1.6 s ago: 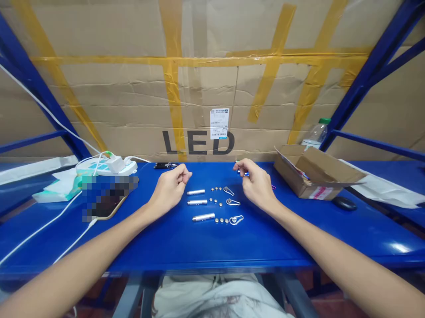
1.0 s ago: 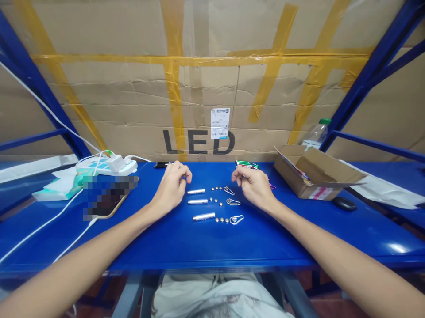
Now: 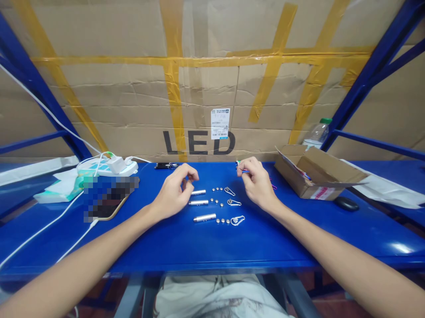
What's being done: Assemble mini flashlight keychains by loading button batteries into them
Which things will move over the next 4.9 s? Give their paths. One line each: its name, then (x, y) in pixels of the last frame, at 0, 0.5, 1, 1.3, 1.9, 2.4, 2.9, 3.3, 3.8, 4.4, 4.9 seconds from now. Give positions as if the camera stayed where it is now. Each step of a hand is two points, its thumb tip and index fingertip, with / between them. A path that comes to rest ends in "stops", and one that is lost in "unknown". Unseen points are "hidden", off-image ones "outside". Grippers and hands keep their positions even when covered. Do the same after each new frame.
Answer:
silver mini flashlight body: (205, 217) (205, 216) (205, 209) (203, 193) (204, 186) stops
left hand: (190, 182)/(196, 181) (214, 220)/(208, 217) (214, 209)/(208, 209) (209, 194)/(206, 192) (207, 190)/(210, 185) (208, 193)/(209, 188) stops
right hand: (245, 173)/(240, 177) (244, 174)/(236, 175) (240, 172)/(236, 171) (239, 173)/(238, 171) (238, 174)/(237, 172) (240, 174)/(244, 193) (238, 169)/(234, 171) (240, 171)/(238, 175) (250, 176)/(250, 184) (253, 172)/(243, 166) (248, 180)/(239, 171)

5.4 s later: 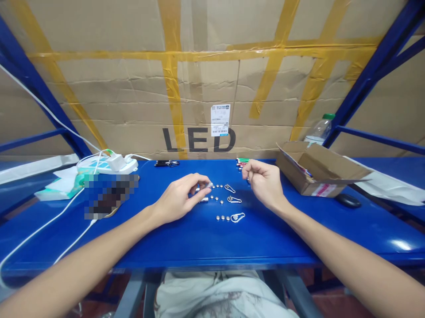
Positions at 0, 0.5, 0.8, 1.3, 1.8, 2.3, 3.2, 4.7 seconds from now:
silver mini flashlight body: (205, 185) (204, 183) (198, 177) (198, 179) (200, 182) (202, 183) (206, 189) (207, 192)
silver button battery: (218, 217) (218, 217) (218, 217) (217, 217) (215, 208) (225, 182) (224, 182) (228, 175)
left hand: (208, 191)/(209, 186) (208, 190)/(208, 184) (203, 179)/(201, 175) (204, 181)/(203, 177) (207, 184)/(206, 180) (208, 186)/(207, 182) (212, 193)/(211, 188) (214, 198)/(214, 193)
right hand: (254, 178)/(245, 180) (234, 187)/(223, 190) (215, 218)/(213, 214) (216, 224)/(216, 220) (216, 207)/(219, 208) (228, 179)/(227, 185) (224, 181)/(229, 187) (229, 174)/(232, 182)

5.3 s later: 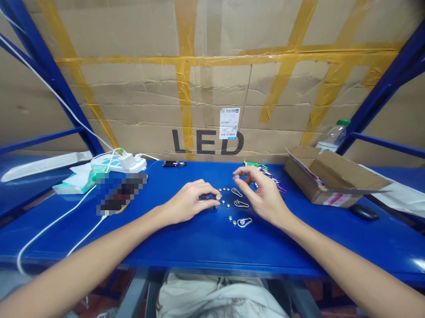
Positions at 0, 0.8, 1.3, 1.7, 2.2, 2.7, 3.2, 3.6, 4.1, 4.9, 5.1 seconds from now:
silver mini flashlight body: (212, 196) (213, 198) (213, 198) (213, 199) (214, 201) (216, 203) stops
silver button battery: (236, 177) (231, 184) (230, 186) (230, 188) stops
left hand: (220, 203)/(221, 199) (221, 205)/(222, 200) (220, 205)/(221, 201) (221, 206)/(221, 201) (221, 208)/(221, 203) (222, 211)/(221, 206) (223, 213)/(221, 208) stops
right hand: (237, 179)/(235, 177) (232, 186)/(227, 184) (231, 188)/(227, 186) (229, 190)/(231, 189) (232, 187)/(230, 186) (231, 187)/(229, 185) (229, 188)/(234, 189) stops

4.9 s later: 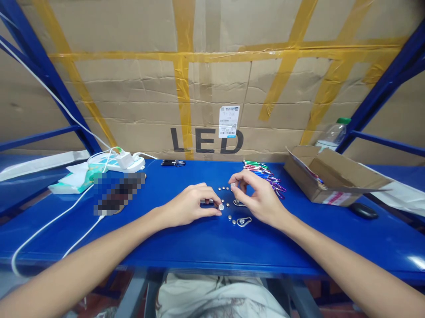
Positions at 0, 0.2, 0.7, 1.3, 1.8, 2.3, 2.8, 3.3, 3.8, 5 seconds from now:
silver button battery: (232, 185) (232, 186) (233, 190) (235, 191) (232, 190) (230, 187) (232, 185) (231, 184) (231, 184) (223, 197)
right hand: (232, 185)/(231, 186) (230, 187)/(232, 187) (229, 190)/(235, 191) (225, 193)/(237, 192) (228, 191)/(229, 192) (229, 187)/(229, 187) (231, 186)/(235, 187) (231, 186)/(231, 185) (232, 183)/(230, 186) (225, 198)/(220, 198)

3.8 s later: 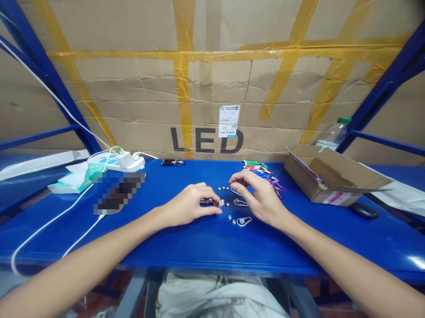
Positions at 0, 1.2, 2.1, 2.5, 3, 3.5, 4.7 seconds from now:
silver button battery: (231, 184) (223, 197) stops
right hand: (232, 183)/(231, 185) (225, 198)/(220, 198) (223, 203)/(220, 201) (221, 203)/(221, 202) (222, 203)/(221, 203) (221, 205)/(222, 204) (225, 202)/(219, 200)

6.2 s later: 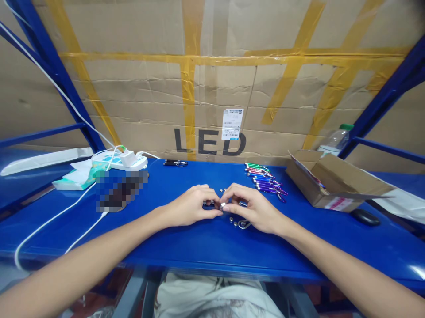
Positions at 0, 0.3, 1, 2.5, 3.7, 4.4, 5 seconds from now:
right hand: (223, 207)/(222, 206) (223, 207)/(222, 206) (224, 211)/(221, 206) (225, 213)/(222, 209) (230, 219)/(235, 219) (227, 218)/(233, 222) (231, 222)/(232, 222)

